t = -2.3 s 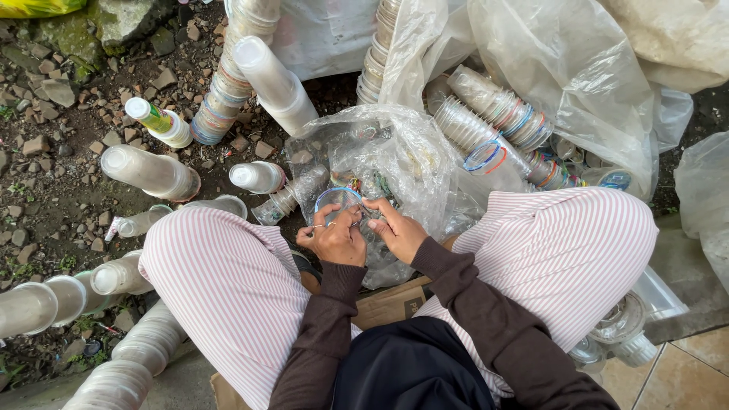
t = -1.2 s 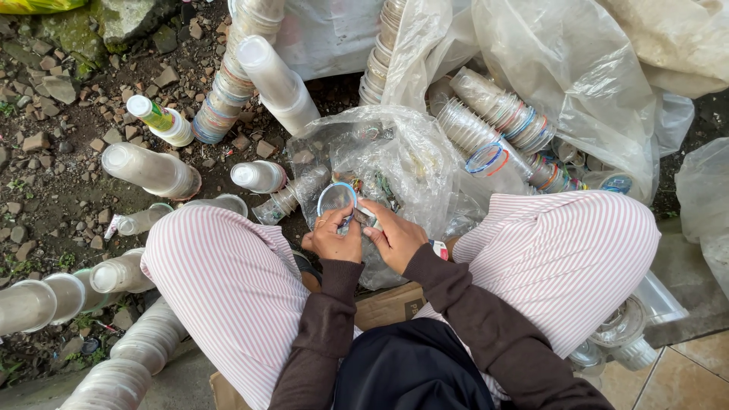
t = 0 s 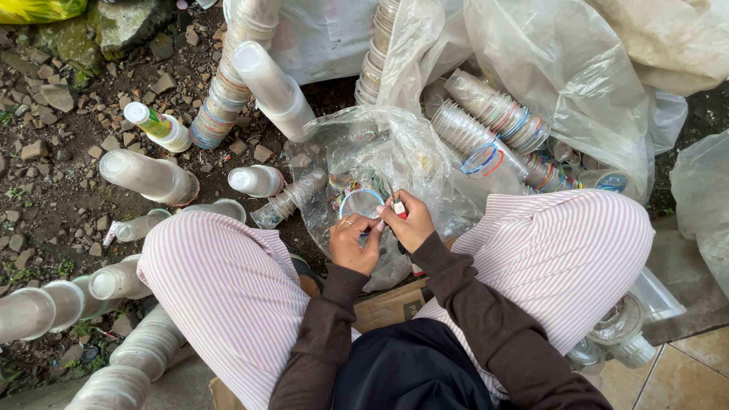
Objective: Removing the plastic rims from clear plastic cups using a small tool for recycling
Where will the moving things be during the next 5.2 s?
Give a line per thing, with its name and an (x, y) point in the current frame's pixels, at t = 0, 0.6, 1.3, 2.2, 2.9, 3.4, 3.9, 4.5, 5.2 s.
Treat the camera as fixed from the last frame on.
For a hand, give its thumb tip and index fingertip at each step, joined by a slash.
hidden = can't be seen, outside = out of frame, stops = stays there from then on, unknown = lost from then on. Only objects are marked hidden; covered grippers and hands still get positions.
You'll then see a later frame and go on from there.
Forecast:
clear plastic cup with blue rim: (362, 208) (365, 203) (363, 210) (368, 201) (352, 204) (335, 209) (338, 209) stops
red-handled utility knife: (400, 213) (404, 209) (405, 208) (414, 203) (383, 207) (372, 220) stops
left hand: (382, 223)/(381, 230) (352, 212)/(339, 194) (342, 209)/(338, 202) (357, 214)/(345, 199) (364, 218)/(363, 224) (356, 215)/(347, 216) (357, 216)/(350, 220) (356, 208)/(357, 220) (368, 216)/(361, 224)
right hand: (381, 207)/(387, 209) (386, 206)/(392, 201) (385, 206)/(388, 204) (392, 200)/(397, 201) (378, 209)/(375, 196) (367, 231)/(369, 208) stops

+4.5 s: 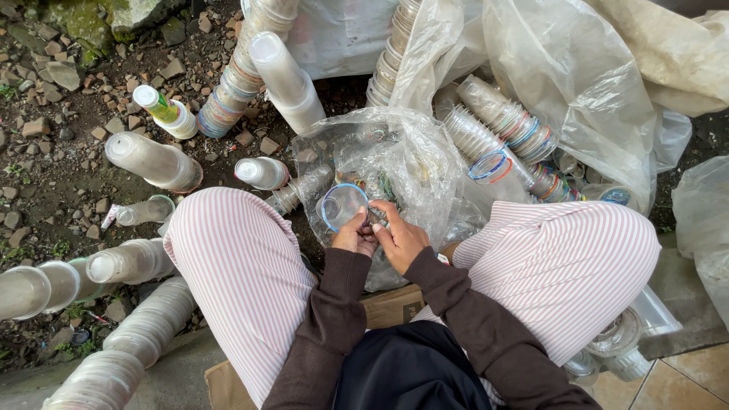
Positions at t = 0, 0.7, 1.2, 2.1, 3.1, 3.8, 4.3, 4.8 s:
red-handled utility knife: (380, 220) (381, 220) (380, 220) (384, 220) (386, 226) (397, 242) (386, 228) (382, 224)
left hand: (363, 205)/(363, 217) (374, 214)/(367, 221) (373, 218)/(366, 224) (364, 209)/(357, 218) (363, 210)/(356, 219) (363, 209)/(356, 218) (367, 211)/(359, 219) (369, 215)/(362, 222)

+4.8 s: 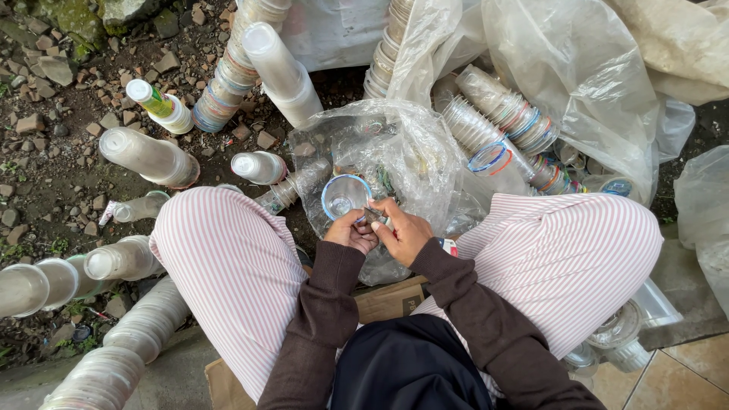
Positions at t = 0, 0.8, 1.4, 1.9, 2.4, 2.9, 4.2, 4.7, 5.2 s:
right hand: (377, 228)/(374, 208) (377, 225)/(377, 202) (378, 223)/(379, 207) (380, 225)/(378, 201) (383, 227)/(378, 200) (382, 228)/(378, 195) stops

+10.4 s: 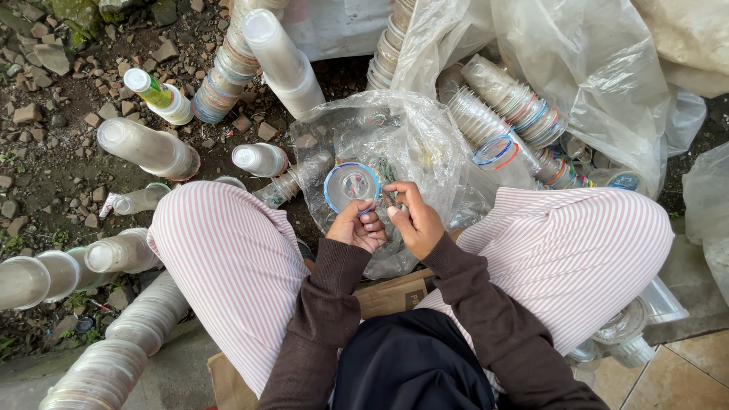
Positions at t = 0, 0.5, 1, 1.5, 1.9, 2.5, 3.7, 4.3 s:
red-handled utility knife: (398, 206) (388, 212) stops
left hand: (369, 197)/(367, 206) (370, 202)/(366, 199) (368, 198)/(362, 211) (371, 205)/(357, 215) (373, 209)/(363, 217) (374, 211)/(358, 216) (381, 212)/(363, 219) (374, 208)/(355, 219)
right hand: (394, 209)/(388, 191) (389, 214)/(385, 182) (384, 220)/(383, 182) (387, 220)/(385, 182) (387, 217)/(387, 183) (384, 220)/(387, 185) (381, 218)/(388, 203) (386, 214)/(384, 171)

